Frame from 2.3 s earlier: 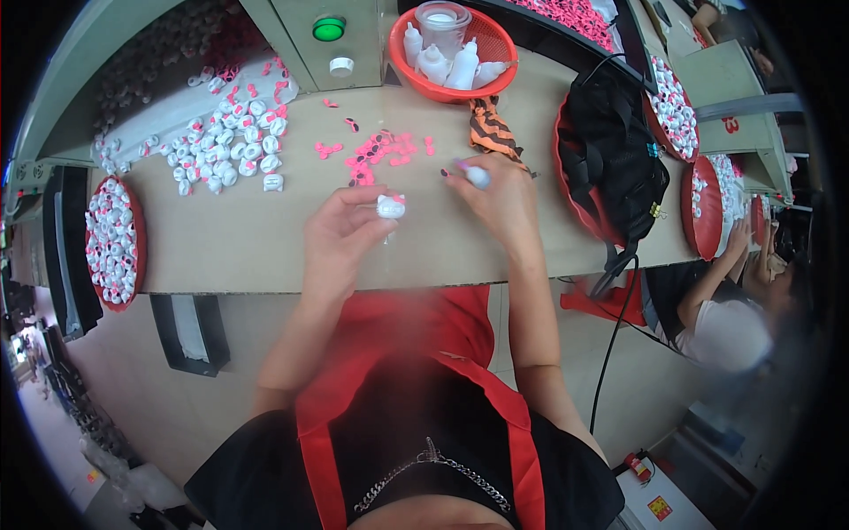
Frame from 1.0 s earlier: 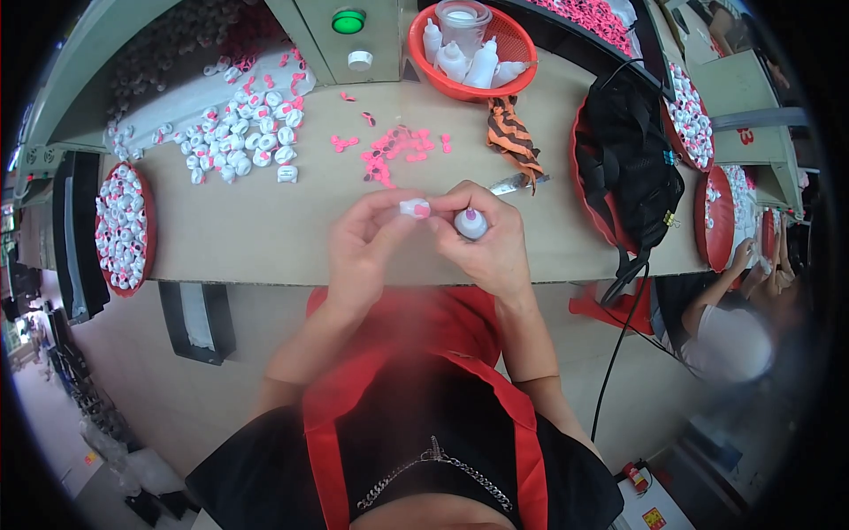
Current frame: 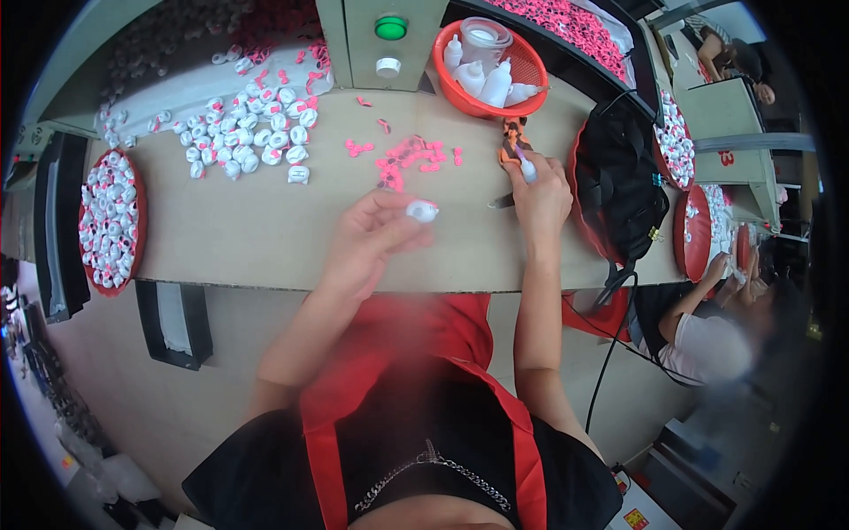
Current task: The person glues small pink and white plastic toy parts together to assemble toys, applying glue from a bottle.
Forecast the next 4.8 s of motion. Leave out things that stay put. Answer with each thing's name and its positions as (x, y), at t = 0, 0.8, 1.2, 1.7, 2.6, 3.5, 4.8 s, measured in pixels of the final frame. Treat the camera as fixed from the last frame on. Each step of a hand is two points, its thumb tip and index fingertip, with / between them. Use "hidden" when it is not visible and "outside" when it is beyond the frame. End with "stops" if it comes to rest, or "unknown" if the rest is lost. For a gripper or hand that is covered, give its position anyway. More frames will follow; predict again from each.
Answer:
glue bottle with purple nozzle: (527, 168) (495, 199) (437, 219) (459, 239) (497, 276) (502, 279) (456, 226)
white plastic toy head: (422, 211) (373, 203) (127, 201) hidden hidden hidden hidden
white plastic toy head: hidden hidden hidden hidden (413, 202) (413, 203) (383, 208)
left hand: (407, 220)/(410, 202) (356, 210)/(353, 189) (135, 212)/(126, 209) (246, 179)/(243, 161) (411, 221)/(403, 182) (408, 223)/(403, 182) (379, 222)/(376, 191)
right hand: (515, 164)/(529, 157) (450, 203)/(453, 172) (396, 213)/(404, 210) (423, 234)/(433, 219) (479, 274)/(494, 244) (483, 271)/(495, 253) (425, 221)/(424, 215)

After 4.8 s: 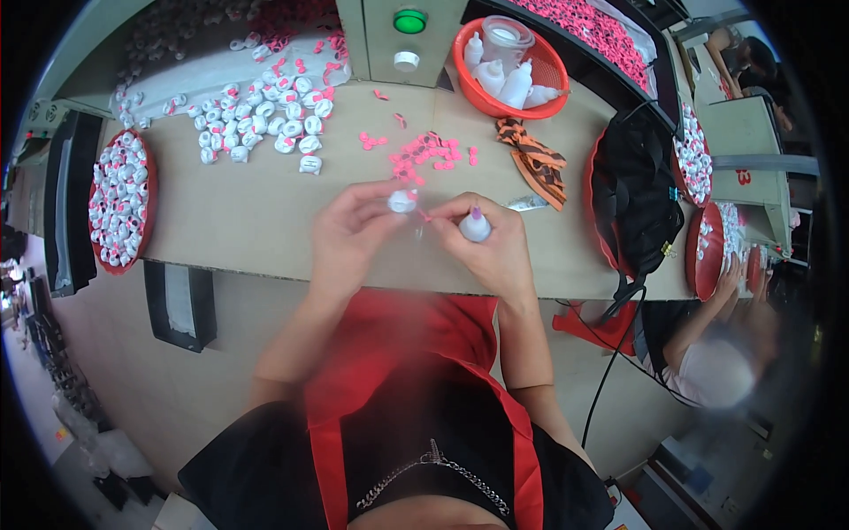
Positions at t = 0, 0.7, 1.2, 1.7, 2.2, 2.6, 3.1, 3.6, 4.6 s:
glue bottle with purple nozzle: (475, 227) (479, 235) (475, 238) (485, 257) (472, 232) (435, 206) (463, 229) (525, 263) (513, 278)
white plastic toy head: (402, 201) (425, 215) (421, 216) (450, 235) (420, 231) (147, 170) hidden hidden hidden
left hand: (397, 215)/(396, 184) (418, 228)/(425, 200) (412, 226)/(419, 201) (432, 225)/(433, 198) (409, 242)/(413, 221) (156, 182)/(148, 172) (218, 159)/(206, 143) (435, 217)/(434, 173) (427, 216)/(427, 178)
right hand: (443, 218)/(443, 213) (435, 230)/(445, 213) (432, 232)/(441, 213) (452, 240)/(456, 220) (423, 242)/(431, 222) (392, 207)/(400, 192) (424, 228)/(432, 206) (507, 265)/(528, 231) (490, 267)/(507, 249)

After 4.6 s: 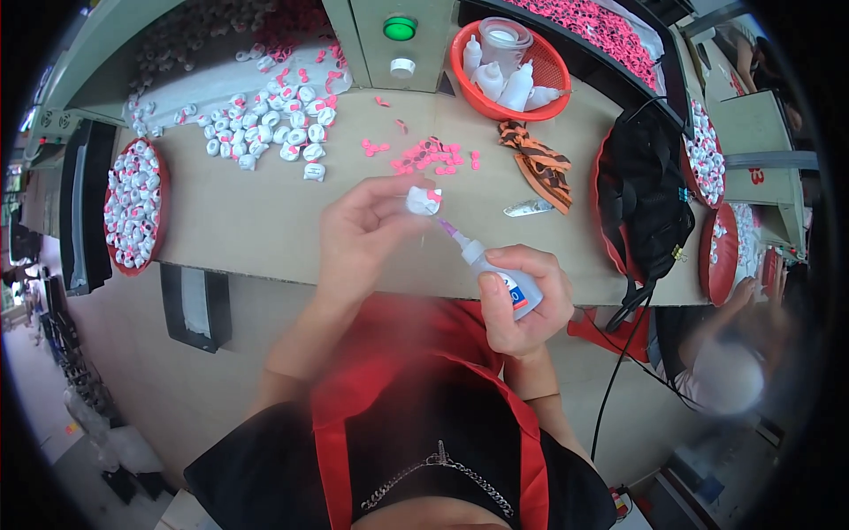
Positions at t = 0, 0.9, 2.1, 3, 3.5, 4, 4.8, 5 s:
glue bottle with purple nozzle: (505, 284) (482, 206) (484, 235) (496, 239) (435, 219) (424, 217) (479, 218) (498, 262)
white plastic toy head: (423, 200) (392, 192) (423, 217) (442, 237) (381, 223) hidden hidden hidden
white plastic toy head: hidden hidden hidden hidden hidden hidden (243, 137) (398, 190)
left hand: (422, 221)/(421, 183) (391, 211)/(388, 173) (417, 233)/(423, 201) (427, 252)/(429, 229) (374, 239)/(374, 218) (140, 171)/(130, 163) (254, 146)/(242, 126) (381, 205)/(379, 167)
right hand: (484, 272)/(499, 254) (474, 206)/(473, 196) (439, 235)/(446, 211) (448, 253)/(455, 228) (387, 233)/(396, 213) (382, 218)/(391, 205) (463, 231)/(483, 198) (482, 264)/(500, 230)

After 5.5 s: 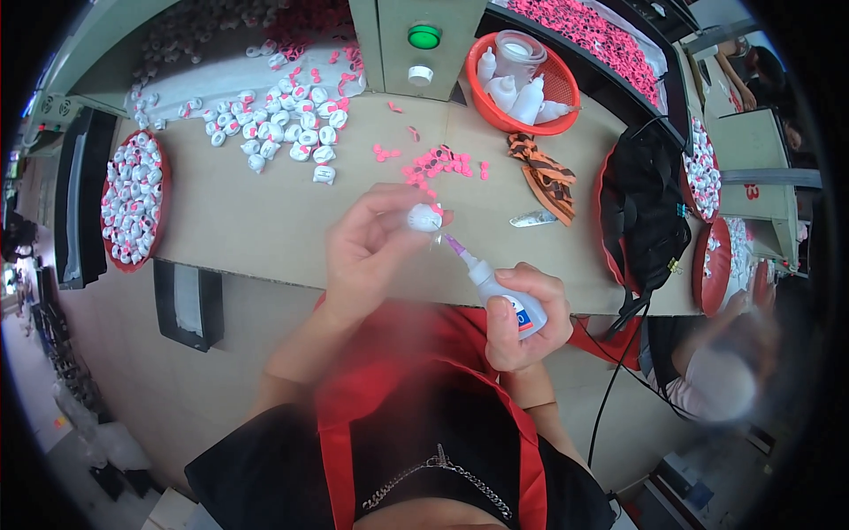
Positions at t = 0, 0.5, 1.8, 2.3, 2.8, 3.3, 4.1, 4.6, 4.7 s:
glue bottle with purple nozzle: (508, 301) (510, 302) (437, 186) (503, 197) (497, 239) (483, 234) (484, 252) (492, 238) (494, 238)
white plastic toy head: (423, 219) (431, 218) (362, 198) (415, 207) (434, 217) (427, 217) (430, 218) (437, 228) (438, 228)
small pink plastic bow: hidden hidden hidden (469, 196) (445, 224) (435, 221) (436, 222) (444, 231) (445, 231)
left hand: (422, 235)/(421, 200) (424, 234)/(428, 204) (358, 213)/(351, 179) (412, 228)/(410, 193) (426, 236)/(424, 205) (420, 232)/(423, 203) (426, 230)/(426, 205) (431, 240)/(434, 215) (433, 242)/(436, 216)
right hand: (496, 292)/(507, 271) (495, 294)/(504, 275) (431, 192)/(442, 178) (474, 197)/(473, 183) (449, 231)/(457, 224) (442, 230)/(447, 212) (448, 237)/(459, 228) (453, 241)/(458, 229) (456, 242)/(458, 228)

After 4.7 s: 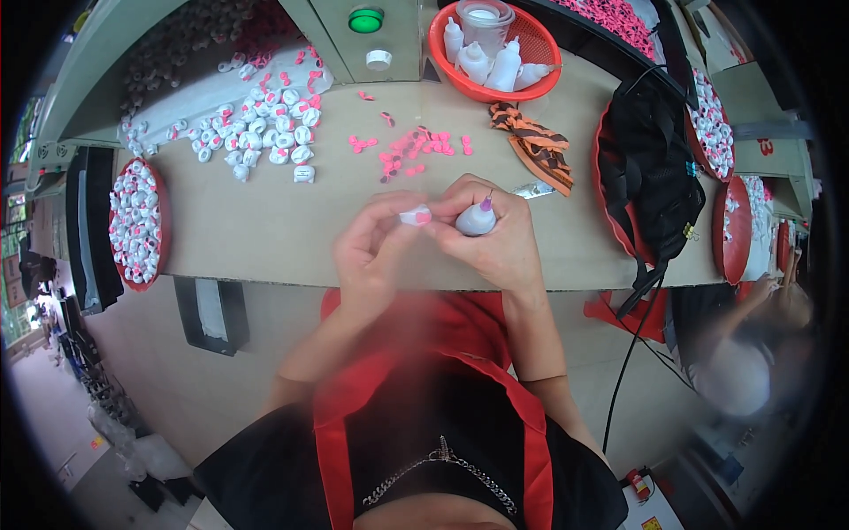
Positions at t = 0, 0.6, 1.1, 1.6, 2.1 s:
glue bottle with purple nozzle: (476, 219) (485, 227) (431, 223) (426, 224) (493, 163)
white plastic toy head: (415, 215) (425, 234) (376, 225) (368, 223) (125, 253)
left hand: (411, 230)/(412, 203) (416, 244)/(414, 220) (375, 233)/(371, 210) (367, 232)/(368, 211) (136, 248)/(125, 246)
right hand: (436, 227)/(436, 212) (432, 245)/(437, 222) (386, 229)/(395, 221) (380, 225)/(384, 217) (453, 161)/(487, 148)

